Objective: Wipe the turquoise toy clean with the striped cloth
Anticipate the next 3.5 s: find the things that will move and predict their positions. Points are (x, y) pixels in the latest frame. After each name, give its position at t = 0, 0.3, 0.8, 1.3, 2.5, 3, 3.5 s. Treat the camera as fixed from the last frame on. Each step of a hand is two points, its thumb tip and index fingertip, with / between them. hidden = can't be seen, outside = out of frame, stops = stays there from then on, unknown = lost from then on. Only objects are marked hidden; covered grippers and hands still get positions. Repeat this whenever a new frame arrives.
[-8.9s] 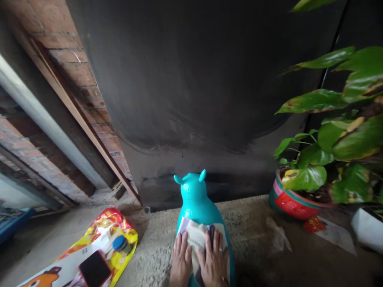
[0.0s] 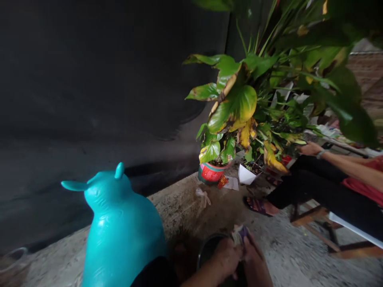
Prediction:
white and purple striped cloth: (239, 236) (231, 214) (135, 234) (88, 283) (96, 264) (117, 262) (128, 245)
left hand: (249, 246)/(247, 256) (220, 213)/(221, 224) (114, 246)/(125, 244) (60, 278)/outside (41, 285)/outside outside (116, 268)/(109, 254)
right hand: (244, 239)/(239, 230) (240, 202)/(236, 197) (141, 210)/(144, 209) (121, 278)/(120, 253) (126, 212)/(126, 215) (148, 260)/(146, 250) unknown

